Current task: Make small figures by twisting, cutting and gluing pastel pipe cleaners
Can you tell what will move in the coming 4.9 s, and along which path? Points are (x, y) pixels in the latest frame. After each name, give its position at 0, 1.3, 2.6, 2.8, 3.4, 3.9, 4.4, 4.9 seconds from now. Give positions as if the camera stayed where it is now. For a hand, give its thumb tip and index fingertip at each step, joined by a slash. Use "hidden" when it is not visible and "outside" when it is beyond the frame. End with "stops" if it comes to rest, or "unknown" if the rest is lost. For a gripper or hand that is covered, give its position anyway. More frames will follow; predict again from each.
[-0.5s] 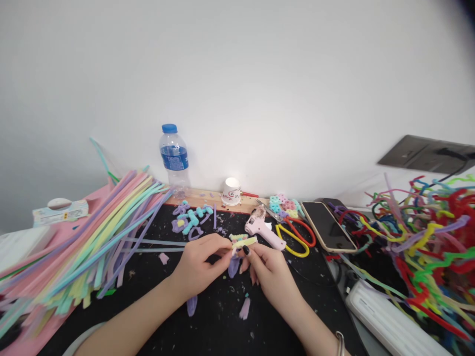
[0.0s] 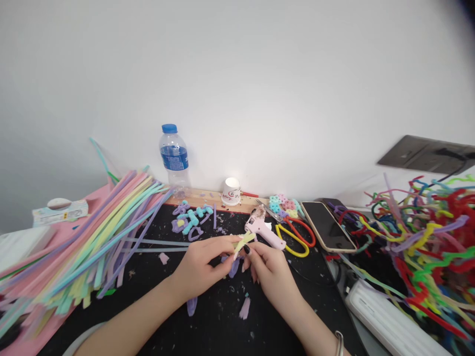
left hand: (231, 253)/(240, 256) (233, 256)/(240, 259) (235, 241)/(233, 246) (236, 241)/(234, 245) (235, 246)/(236, 241) (238, 248)/(240, 246) (238, 244)/(236, 242) (239, 250)/(238, 243)
right hand: (248, 249)/(246, 267) (249, 249)/(247, 268) (252, 247)/(252, 249) (252, 245)/(248, 242) (250, 249)/(246, 255) (253, 247)/(253, 251) stops

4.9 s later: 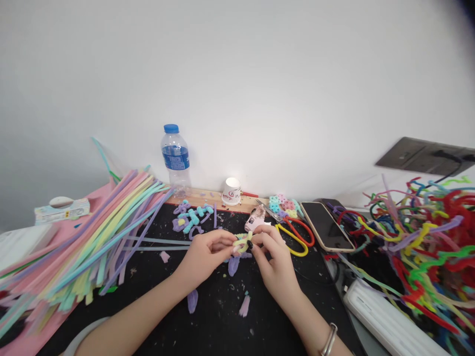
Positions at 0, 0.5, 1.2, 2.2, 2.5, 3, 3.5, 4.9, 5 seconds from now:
left hand: (239, 248)/(239, 242) (239, 244)/(237, 240) (236, 245)/(239, 247) (234, 248)/(239, 257) (232, 250)/(240, 256) (233, 250)/(239, 256) (234, 248)/(240, 254) (240, 250)/(240, 246) (241, 251)/(242, 249)

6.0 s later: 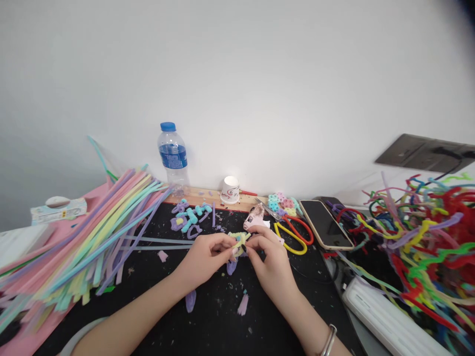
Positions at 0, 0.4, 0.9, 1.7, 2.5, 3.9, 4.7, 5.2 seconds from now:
small looped pale yellow pipe cleaner: (240, 243) (240, 243) (240, 245) (248, 241) (245, 241) (225, 224) (215, 220) (216, 222)
scissors with red and yellow handles: (285, 225) (285, 225) (285, 225) (285, 225) (285, 225) (284, 222) (259, 230) (251, 240)
left hand: (238, 251)/(241, 250) (237, 250)/(240, 250) (238, 252)/(241, 255) (226, 230)/(224, 223) (238, 256)/(243, 232) (221, 222)/(217, 218) (211, 214)/(210, 211) (212, 216)/(201, 213)
right hand: (250, 246)/(246, 251) (251, 247)/(247, 252) (251, 247)/(250, 256) (252, 239)/(258, 247) (250, 239)/(254, 249) (291, 232)/(295, 229) (262, 242)/(268, 232) (255, 253)/(257, 238)

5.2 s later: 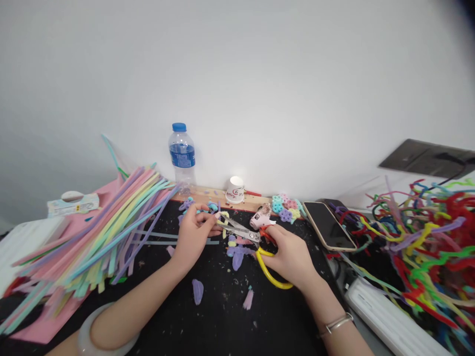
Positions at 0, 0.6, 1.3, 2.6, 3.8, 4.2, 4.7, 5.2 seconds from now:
small looped pale yellow pipe cleaner: (223, 220) (223, 219) (223, 220) (224, 223) (246, 239) stops
scissors with red and yellow handles: (257, 238) (256, 239) (256, 240) (289, 221) (294, 227) stops
left hand: (220, 214)/(209, 211) (218, 213)/(208, 211) (218, 213)/(207, 211) (223, 216)/(218, 214) (239, 243)/(242, 228) (239, 245)/(244, 248) stops
right hand: (260, 251)/(262, 237) (259, 251)/(263, 241) (259, 251)/(264, 246) (295, 227)/(298, 220) (252, 243)/(252, 248) (252, 245)/(250, 245) (252, 245)/(250, 252) (254, 245)/(250, 247)

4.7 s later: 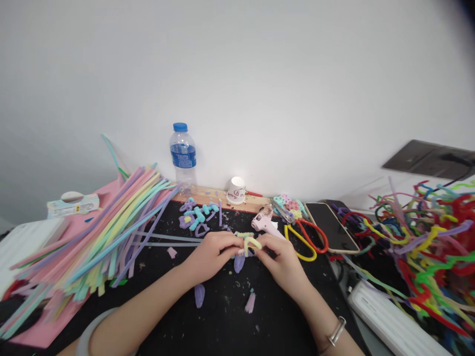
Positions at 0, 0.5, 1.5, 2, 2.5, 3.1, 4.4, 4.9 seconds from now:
small looped pale yellow pipe cleaner: (251, 243) (250, 243) (248, 241) (252, 235) (265, 226) (260, 230) (256, 236) (245, 252)
left hand: (243, 248)/(249, 253) (241, 247)/(247, 251) (241, 246)/(243, 251) (241, 241)/(244, 240) (204, 210)/(207, 206) (217, 227)/(220, 227) (211, 214)/(217, 211) (213, 212)/(215, 209)
right hand: (254, 247)/(252, 255) (256, 247)/(252, 250) (256, 246)/(251, 245) (264, 238)/(264, 247) (276, 230)/(276, 238) (269, 234)/(269, 242) (265, 239)/(268, 248) (257, 251)/(260, 260)

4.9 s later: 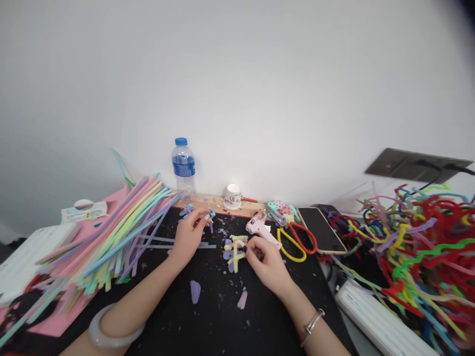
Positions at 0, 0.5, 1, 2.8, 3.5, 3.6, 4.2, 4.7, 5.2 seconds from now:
small looped pale yellow pipe cleaner: (237, 251) (238, 251) (238, 251) (244, 240) (240, 246) (240, 246) (232, 222) (225, 223) (232, 233)
long pale yellow pipe cleaner: hidden hidden hidden hidden (242, 228) (242, 228) (237, 244) (275, 278) (274, 295)
left hand: (209, 216)/(211, 213) (204, 211)/(202, 220) (199, 210)/(201, 221) unknown
right hand: (249, 250)/(250, 258) (250, 251)/(250, 258) (250, 251)/(250, 258) (254, 240)/(256, 248) (253, 240)/(251, 248) (258, 235)/(256, 246) (281, 223)/(281, 226) (277, 223)/(275, 233) (253, 240)/(254, 245)

